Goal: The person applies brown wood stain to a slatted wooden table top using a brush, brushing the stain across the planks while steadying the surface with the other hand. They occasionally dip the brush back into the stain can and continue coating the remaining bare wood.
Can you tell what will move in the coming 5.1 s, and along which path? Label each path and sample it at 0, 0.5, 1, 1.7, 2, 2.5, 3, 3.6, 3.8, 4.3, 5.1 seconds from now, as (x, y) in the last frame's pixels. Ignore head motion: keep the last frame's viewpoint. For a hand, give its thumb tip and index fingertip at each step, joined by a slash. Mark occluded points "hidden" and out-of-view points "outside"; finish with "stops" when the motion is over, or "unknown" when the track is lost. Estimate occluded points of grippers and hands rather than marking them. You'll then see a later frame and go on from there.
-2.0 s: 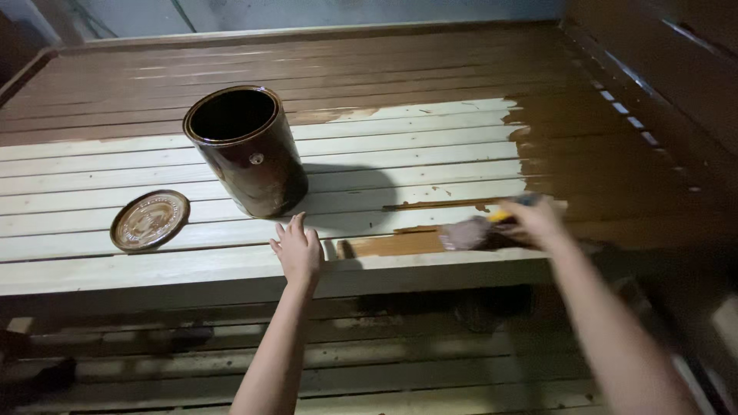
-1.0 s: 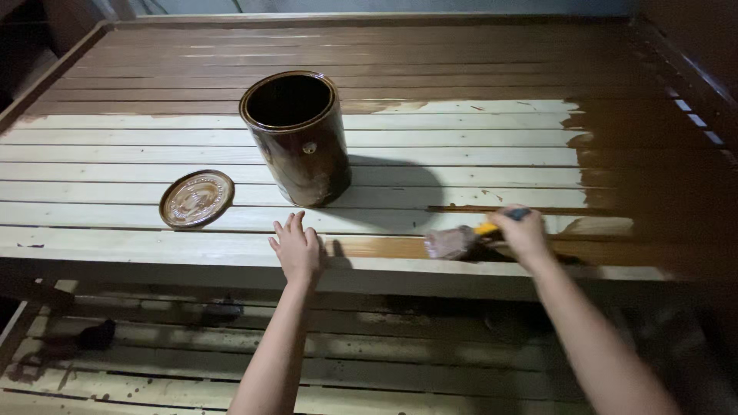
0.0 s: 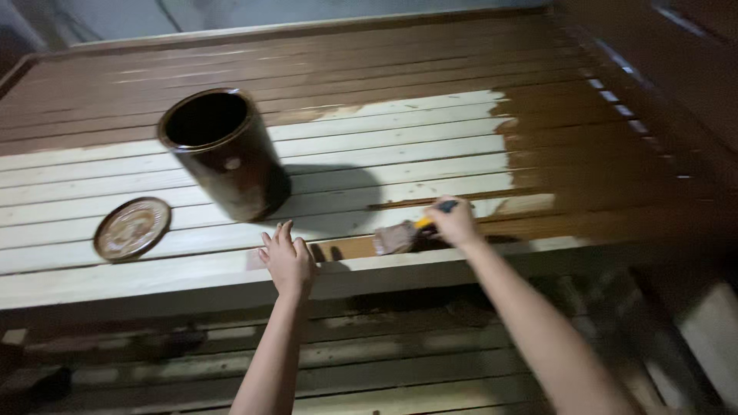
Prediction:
paintbrush with yellow and black handle: (415, 226) (629, 196) (416, 220) (645, 174) (483, 206) hidden hidden hidden (531, 208) (362, 229) (575, 186)
left hand: (297, 240)/(288, 223) (360, 228)/(350, 212) (350, 229)/(340, 213) (367, 220)/(359, 203) (363, 218)/(356, 202) (389, 218)/(379, 201) (383, 216)/(374, 199) (385, 220)/(376, 203) (376, 221)/(368, 205) (311, 231)/(304, 213) (322, 226)/(315, 210)
right hand: (424, 209)/(431, 212) (616, 180)/(628, 180) (418, 217)/(427, 217) (628, 170)/(635, 168) (487, 201)/(494, 203) (602, 196)/(612, 196) (510, 190)/(516, 186) (613, 204)/(629, 195) (528, 211)/(544, 208) (357, 229)/(371, 220) (567, 184)/(576, 176)

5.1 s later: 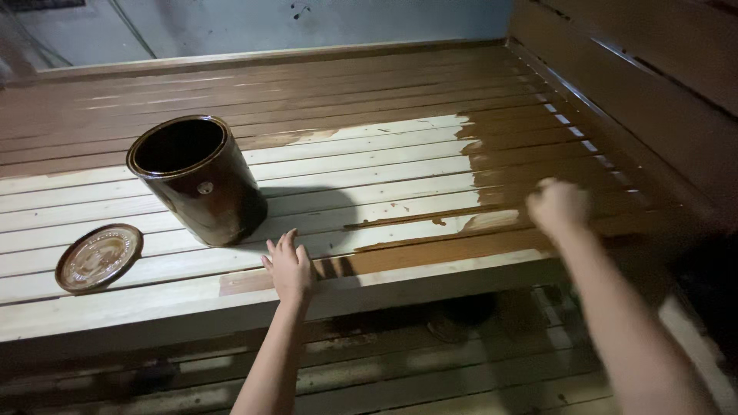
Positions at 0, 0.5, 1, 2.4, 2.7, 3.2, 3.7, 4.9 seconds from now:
paintbrush with yellow and black handle: (540, 202) (358, 245) (573, 212) (459, 228) (521, 222) (532, 222) (542, 222) (528, 229)
left hand: (300, 248)/(293, 232) (292, 244)/(285, 227) (307, 241)/(300, 225) (357, 232)/(350, 216) (375, 230)/(369, 214) (372, 230)/(366, 213) (386, 226)/(381, 209) (324, 235)/(316, 220)
right hand: (532, 199)/(541, 192) (356, 227)/(357, 233) (562, 193)/(575, 186) (464, 224)/(466, 221) (534, 199)/(537, 202) (582, 213)/(588, 211) (554, 201)/(556, 203) (541, 208)/(560, 211)

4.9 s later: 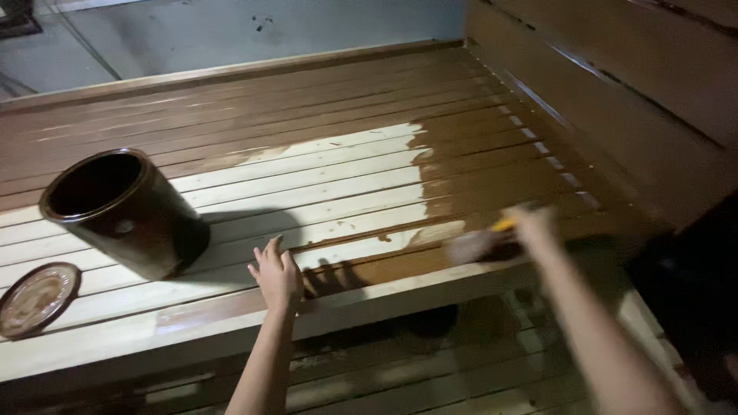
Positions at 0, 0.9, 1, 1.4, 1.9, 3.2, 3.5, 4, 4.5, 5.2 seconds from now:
paintbrush with yellow and black handle: (495, 231) (370, 250) (427, 246) (505, 211) (391, 238) (457, 209) (338, 239) (495, 207) (364, 234) (405, 228)
left hand: (285, 253)/(278, 237) (245, 263)/(237, 249) (251, 262)/(245, 247) (258, 261)/(253, 246) (273, 257)/(267, 244) (287, 272)/(274, 260) (285, 270)/(272, 256) (286, 269)/(275, 256) (283, 270)/(272, 259) (280, 269)/(270, 260)
right hand: (505, 209)/(525, 211) (379, 227)/(382, 232) (439, 224)/(444, 227) (499, 206)/(506, 199) (404, 216)/(410, 219) (459, 204)/(461, 207) (336, 231)/(339, 234) (487, 191)/(489, 190) (364, 217)/(366, 223) (403, 220)/(410, 216)

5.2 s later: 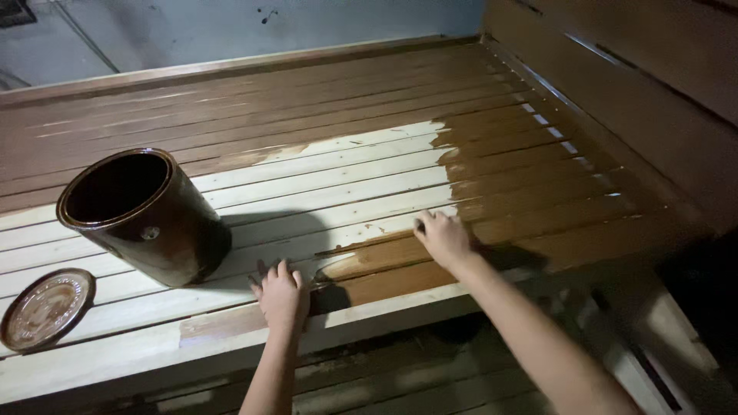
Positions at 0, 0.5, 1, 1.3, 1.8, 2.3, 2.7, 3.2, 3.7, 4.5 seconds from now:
paintbrush with yellow and black handle: (423, 229) (421, 238) (394, 239) (377, 240) (551, 203) (533, 207) (458, 222) (353, 243) (542, 198) (472, 212)
left hand: (295, 272)/(283, 262) (298, 271)/(284, 259) (304, 272)/(289, 256) (302, 271)/(287, 256) (297, 271)/(282, 257) (294, 273)/(279, 259) (297, 272)/(282, 257) (297, 269)/(283, 254) (303, 259)/(288, 247) (300, 257)/(291, 243)
right hand: (422, 221)/(428, 217) (426, 235)/(433, 229) (452, 228)/(460, 219) (373, 235)/(379, 233) (558, 182)/(569, 182) (544, 187)/(556, 189) (466, 230)/(474, 225) (354, 227)/(357, 235) (537, 182)/(544, 178) (482, 193)/(488, 195)

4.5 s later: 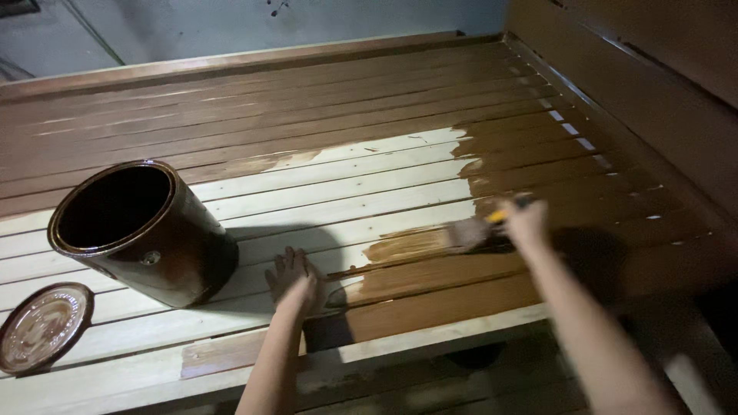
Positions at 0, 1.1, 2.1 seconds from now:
paintbrush with yellow and black handle: (489, 222) (483, 229) (470, 253)
left hand: (308, 265)/(298, 249) (312, 286)/(298, 269) (322, 285)/(307, 267)
right hand: (501, 203)/(507, 206) (479, 237)/(483, 228) (456, 266)/(459, 258)

